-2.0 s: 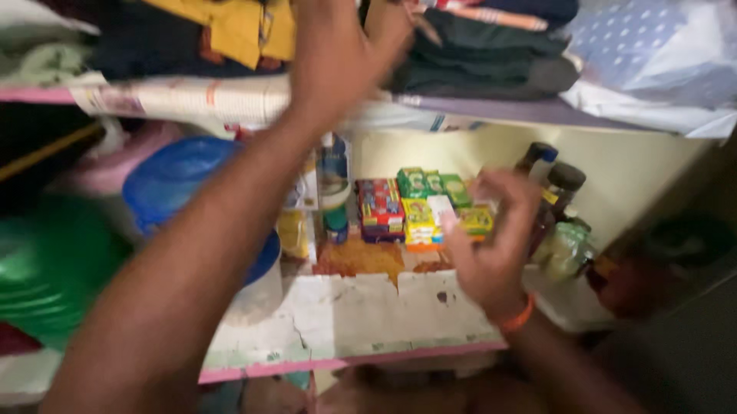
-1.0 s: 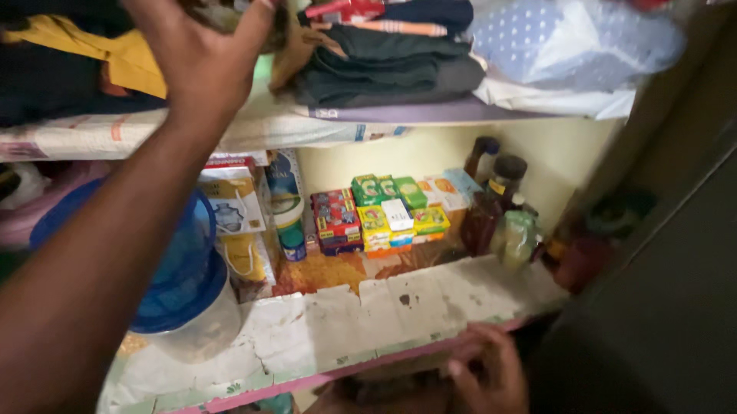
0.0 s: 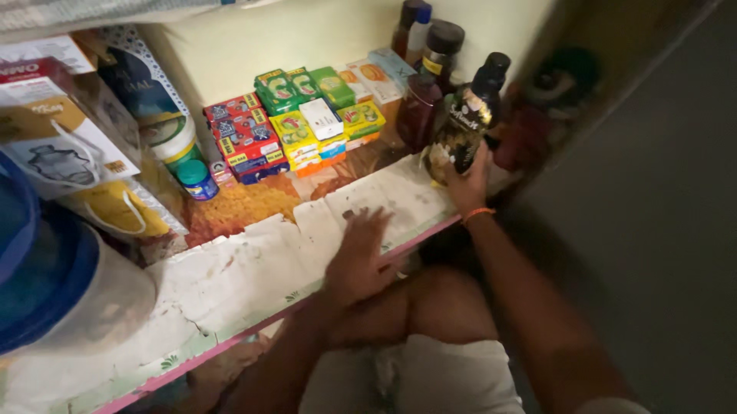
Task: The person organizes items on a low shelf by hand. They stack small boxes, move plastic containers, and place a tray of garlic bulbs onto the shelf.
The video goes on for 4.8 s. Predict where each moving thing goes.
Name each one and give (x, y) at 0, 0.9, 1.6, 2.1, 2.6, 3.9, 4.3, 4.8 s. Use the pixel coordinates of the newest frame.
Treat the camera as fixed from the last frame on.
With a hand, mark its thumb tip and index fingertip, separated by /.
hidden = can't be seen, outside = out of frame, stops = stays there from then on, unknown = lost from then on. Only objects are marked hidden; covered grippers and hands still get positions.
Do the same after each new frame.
black Softouch bottle: (466, 124) (442, 123) stops
pale green bottle with white cap: hidden hidden hidden outside hidden (470, 169) (488, 147) (489, 134)
left hand: (403, 263)/(390, 212) (385, 255)/(375, 207) outside outside (161, 106)/outside (443, 223)/(442, 171) (454, 196)/(453, 156) (458, 212)/(461, 179)
right hand: (445, 163)/(473, 135) (384, 244)/(433, 208) (369, 296)/(388, 259) (406, 293)/(420, 259) (387, 302)/(401, 256) (447, 186)/(486, 162) (473, 162)/(510, 154) (483, 153)/(520, 144)

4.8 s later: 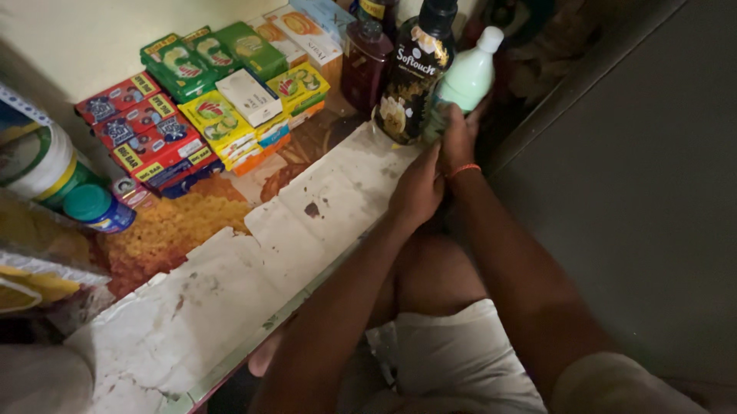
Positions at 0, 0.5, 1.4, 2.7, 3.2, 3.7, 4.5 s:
white and blue toothbrush multipack: hidden hidden hidden hidden hidden (147, 312) (159, 355)
slim pink toothbrush pack: hidden hidden hidden hidden hidden (223, 336) (217, 287)
red Eastern spice packet: outside outside outside hidden outside (104, 359) (142, 333)
clear seed packet with yellow label: hidden hidden hidden hidden hidden outside (147, 387)
left hand: (439, 175)/(437, 139) (339, 288)/(294, 247) unknown
right hand: (451, 103)/(487, 86) (358, 270)/(381, 209) unknown

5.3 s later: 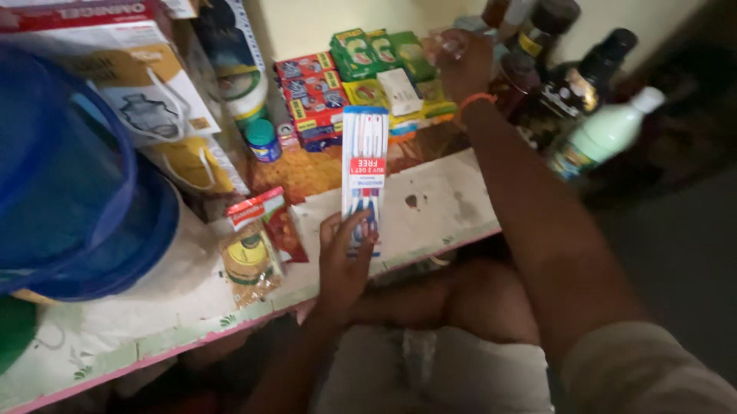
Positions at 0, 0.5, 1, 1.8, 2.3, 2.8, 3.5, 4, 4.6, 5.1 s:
white and blue toothbrush multipack: (365, 178) (362, 183) (380, 190) (459, 43) (443, 48) (449, 40) stops
slim pink toothbrush pack: (447, 46) (414, 41) (435, 31) (435, 31) (435, 31) hidden hidden hidden hidden hidden
left hand: (372, 237)/(366, 214) (371, 241)/(362, 219) (372, 244)/(363, 217) (358, 246)/(345, 218) (361, 248)/(354, 224) (366, 239)/(364, 238) (290, 288)/(274, 277) (265, 288)/(245, 271) (274, 276)/(253, 257) (394, 164)/(358, 108)
right hand: (443, 48)/(443, 42) (415, 36)/(427, 26) (397, 195)/(397, 166) (455, 55)/(453, 54) (448, 55)/(445, 62) (414, 102)/(425, 106) (191, 4)/outside outside outside (472, 84)/(458, 83)

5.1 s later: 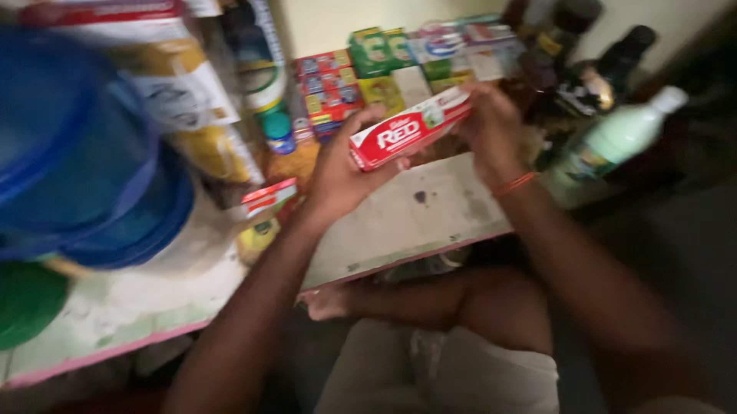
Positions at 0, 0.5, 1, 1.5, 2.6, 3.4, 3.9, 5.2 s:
red Dabur toothpaste box: (412, 128) (478, 61) (486, 57) (494, 63) (478, 60) (452, 58) stops
white Volini box: (154, 1) (154, 1) (154, 1) (154, 1) (154, 1) (154, 1) (154, 1) (391, 128)
left hand: (400, 161)/(366, 106) (454, 80)/(437, 48) (457, 80)/(439, 50) (458, 84)/(449, 55) (434, 79)/(433, 54) (384, 195)/(350, 135) (230, 324)/(181, 287) (345, 169)/(331, 117)
right hand: (479, 85)/(466, 84) (460, 176)/(453, 165) (457, 179)/(447, 176) (457, 180)/(447, 177) (457, 179)/(447, 175) (447, 183)/(440, 179) (314, 148)/(312, 136) (433, 137)/(434, 100)

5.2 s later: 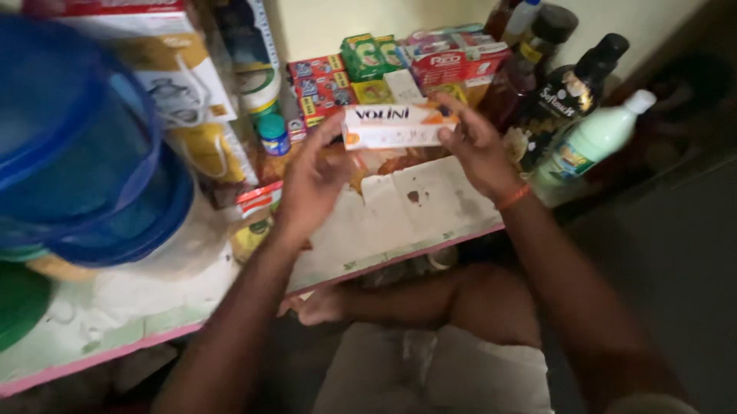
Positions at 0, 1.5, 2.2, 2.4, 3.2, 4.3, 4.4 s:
red Eastern spice packet: (263, 200) (263, 200) (263, 200) (263, 200) (263, 200) (443, 150) (462, 148)
white Volini box: (397, 127) (399, 16) (399, 16) (399, 16) (399, 16) hidden hidden
red and white Omnigel box: (109, 10) (109, 10) (418, 10) (425, 34) (408, 35) hidden hidden
left hand: (355, 166)/(341, 115) (317, 194)/(283, 157) (263, 291)/(243, 268) (291, 277)/(265, 251) (303, 261)/(265, 236) (297, 267)/(284, 242) (298, 266)/(284, 241)
right hand: (439, 134)/(438, 100) (283, 22)/outside (445, 18)/outside (457, 34)/(444, 17) (429, 37)/(428, 14) (469, 169)/(459, 152) (481, 165)/(473, 147)

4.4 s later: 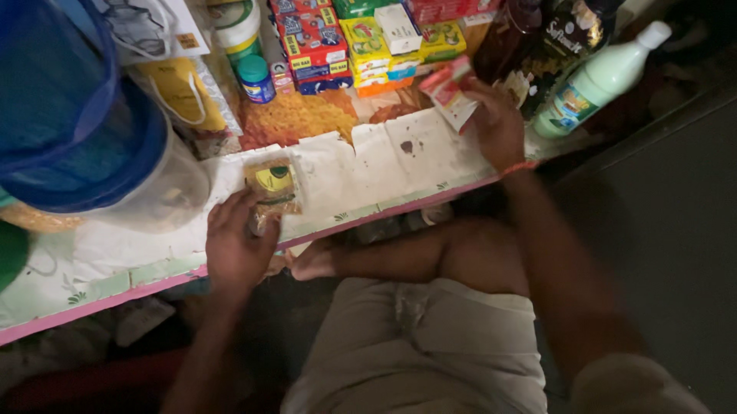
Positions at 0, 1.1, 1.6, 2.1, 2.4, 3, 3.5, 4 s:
red Eastern spice packet: (454, 94) (458, 83) (471, 74) stops
clear seed packet with yellow label: (273, 186) (273, 184) (392, 153) (470, 78) (471, 79) (471, 70) (424, 98) (422, 91)
left hand: (275, 219)/(259, 193) (272, 213)/(259, 192) (384, 191)/(385, 178) (413, 203)/(409, 167) (414, 204)/(410, 172) stops
right hand: (473, 116)/(467, 95) (467, 75)/(476, 58) (426, 174)/(423, 140) (474, 97)/(487, 68) (448, 114)/(454, 88) (449, 109)/(456, 77) (421, 124)/(416, 106) (412, 120)/(430, 90)

